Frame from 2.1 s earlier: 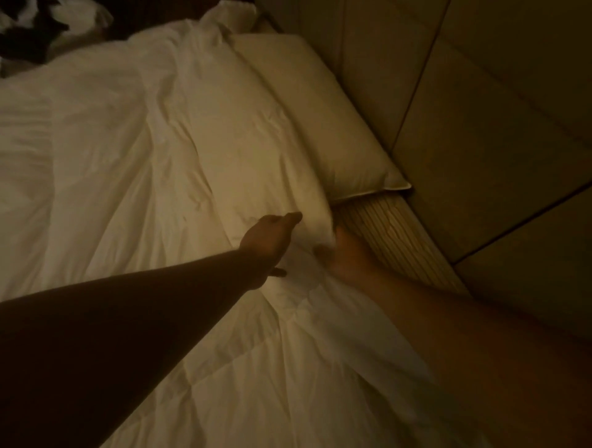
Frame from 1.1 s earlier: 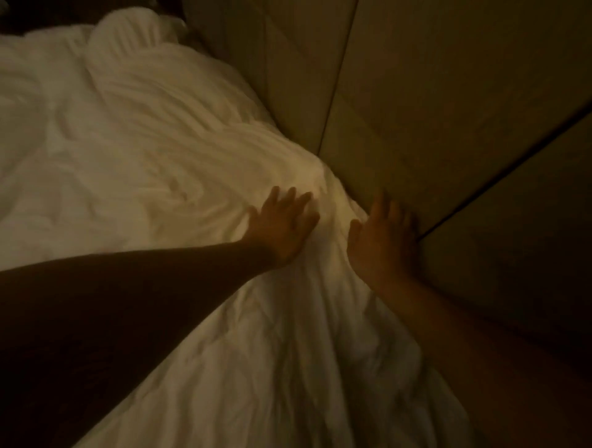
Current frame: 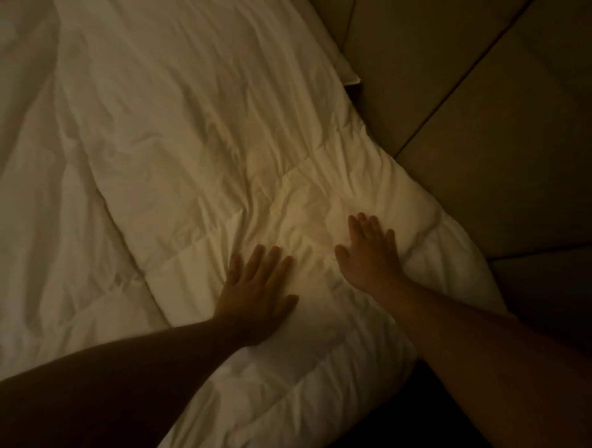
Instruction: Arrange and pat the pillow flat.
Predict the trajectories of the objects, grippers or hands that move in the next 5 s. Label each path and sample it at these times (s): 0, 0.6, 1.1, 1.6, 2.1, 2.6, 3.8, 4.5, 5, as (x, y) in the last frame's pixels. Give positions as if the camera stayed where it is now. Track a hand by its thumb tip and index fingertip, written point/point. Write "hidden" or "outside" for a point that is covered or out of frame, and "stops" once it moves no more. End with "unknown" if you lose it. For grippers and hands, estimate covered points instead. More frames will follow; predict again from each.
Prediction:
white quilt: (166, 194) (153, 275) (266, 281) (259, 276) (241, 264) (126, 224) outside outside (13, 81)
left hand: (295, 294)/(290, 253) outside/(327, 365) (368, 440)/(353, 370) (361, 436)/(342, 364) (437, 430)/(396, 364) (355, 346)/(335, 329) outside/(57, 420) outside outside
right hand: (339, 243)/(353, 213) (415, 389)/(449, 349) (430, 375)/(455, 362) (413, 345)/(417, 346) (438, 376)/(449, 352) outside/(441, 374) outside (235, 34)/(230, 33) (190, 14)/outside

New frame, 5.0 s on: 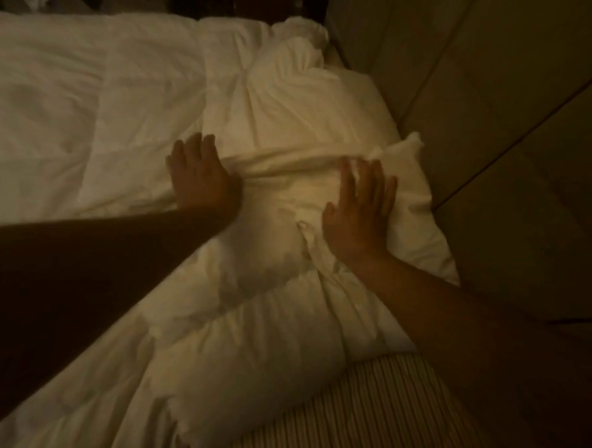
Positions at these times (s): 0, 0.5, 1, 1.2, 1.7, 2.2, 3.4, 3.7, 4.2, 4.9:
white quilt: (148, 166) (120, 201) (57, 218) (57, 218) (57, 218) hidden hidden hidden hidden outside
left hand: (231, 173)/(211, 141) (196, 284)/(174, 253) outside outside unknown
right hand: (335, 207)/(344, 162) (302, 241)/(320, 208) outside outside unknown

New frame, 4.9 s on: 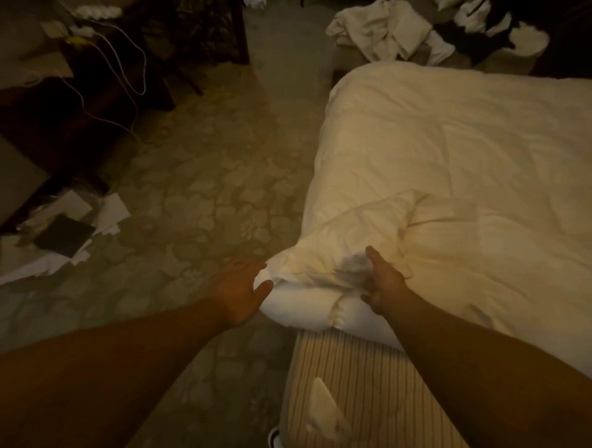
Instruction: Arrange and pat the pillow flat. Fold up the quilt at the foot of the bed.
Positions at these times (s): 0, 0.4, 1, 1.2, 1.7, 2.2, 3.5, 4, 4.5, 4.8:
white quilt: (472, 199) (472, 207) (467, 191) (467, 191) (467, 191) (435, 207) (544, 260) stops
left hand: (270, 275)/(264, 258) (266, 216)/(269, 212) (251, 137)/(255, 140) (295, 128)/(298, 134) (362, 148)/(362, 151) (361, 188)/(360, 185) outside outside outside outside
right hand: (366, 242)/(367, 261) (330, 204)/(329, 206) (302, 180)/(315, 186) (336, 185)/(349, 195) (368, 183)/(377, 198) (347, 192)/(359, 207) outside/(383, 8) outside outside outside

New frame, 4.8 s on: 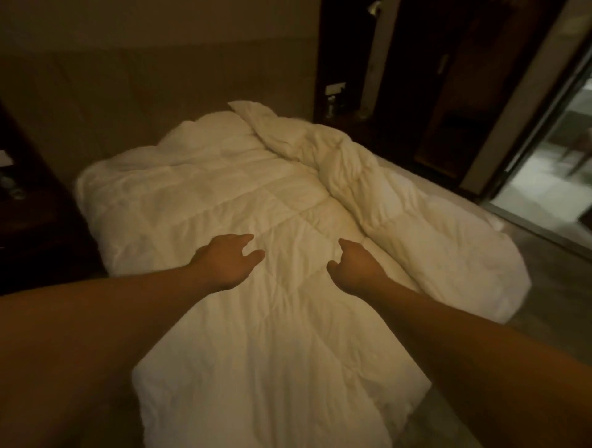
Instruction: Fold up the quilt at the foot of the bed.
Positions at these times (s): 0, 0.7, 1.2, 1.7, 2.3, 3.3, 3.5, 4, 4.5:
white quilt: (282, 226) (282, 226) (397, 259) (389, 274) (280, 233) stops
left hand: (265, 246)/(253, 230) (414, 258)/(403, 260) (421, 256)/(421, 266) (401, 282)/(390, 289) (370, 297)/(360, 298) (219, 204)/(207, 185) (170, 185)/(163, 168) (14, 162)/(18, 153) (62, 125)/(66, 119)
right hand: (331, 260)/(345, 243) (450, 290)/(457, 298) (464, 308)/(453, 309) (463, 341)/(463, 350) (433, 341)/(433, 346) (296, 227)/(319, 206) (249, 209)/(274, 188) (86, 168)/(119, 157) (129, 140)/(152, 134)

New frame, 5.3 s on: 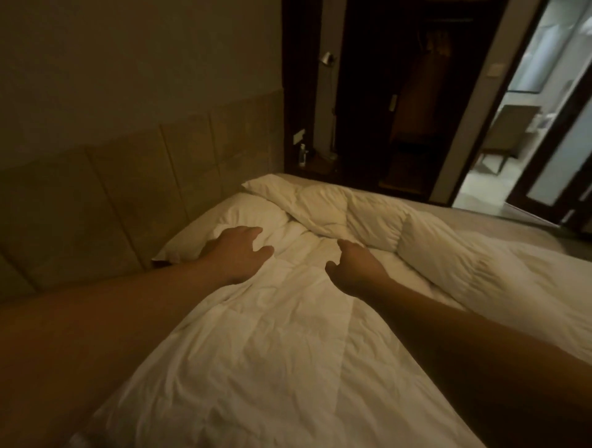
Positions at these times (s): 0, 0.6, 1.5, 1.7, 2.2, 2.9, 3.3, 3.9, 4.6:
white quilt: (333, 309) (333, 309) (309, 242) (305, 245) (303, 245) (299, 245) (318, 254) (343, 277) (327, 289)
left hand: (272, 243)/(259, 224) (245, 218)/(241, 205) (286, 210)/(282, 204) (280, 216)/(277, 211) (275, 203)/(272, 211) (225, 204)/(216, 212) (256, 231)/(242, 246) (299, 259)/(302, 272) (281, 271)/(283, 278)
right hand: (326, 259)/(341, 236) (288, 229)/(306, 212) (302, 214)/(306, 210) (299, 212)/(303, 210) (286, 209)/(292, 207) (249, 235)/(249, 223) (308, 258)/(313, 258) (381, 267)/(380, 271) (380, 310)/(386, 318)

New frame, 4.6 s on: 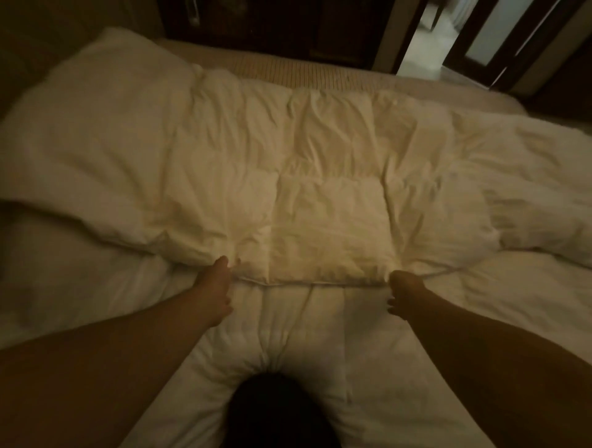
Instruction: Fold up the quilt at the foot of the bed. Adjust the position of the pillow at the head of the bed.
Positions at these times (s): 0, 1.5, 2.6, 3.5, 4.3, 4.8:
white quilt: (305, 249) (586, 290) (521, 270) (482, 319) (199, 230) (103, 188)
left hand: (219, 257)/(228, 266) outside/(563, 291) (521, 306)/(525, 323) (438, 354)/(367, 311) (15, 238)/outside outside
right hand: (400, 268)/(406, 275) outside outside (532, 301)/(511, 260) (42, 245)/(55, 180) outside

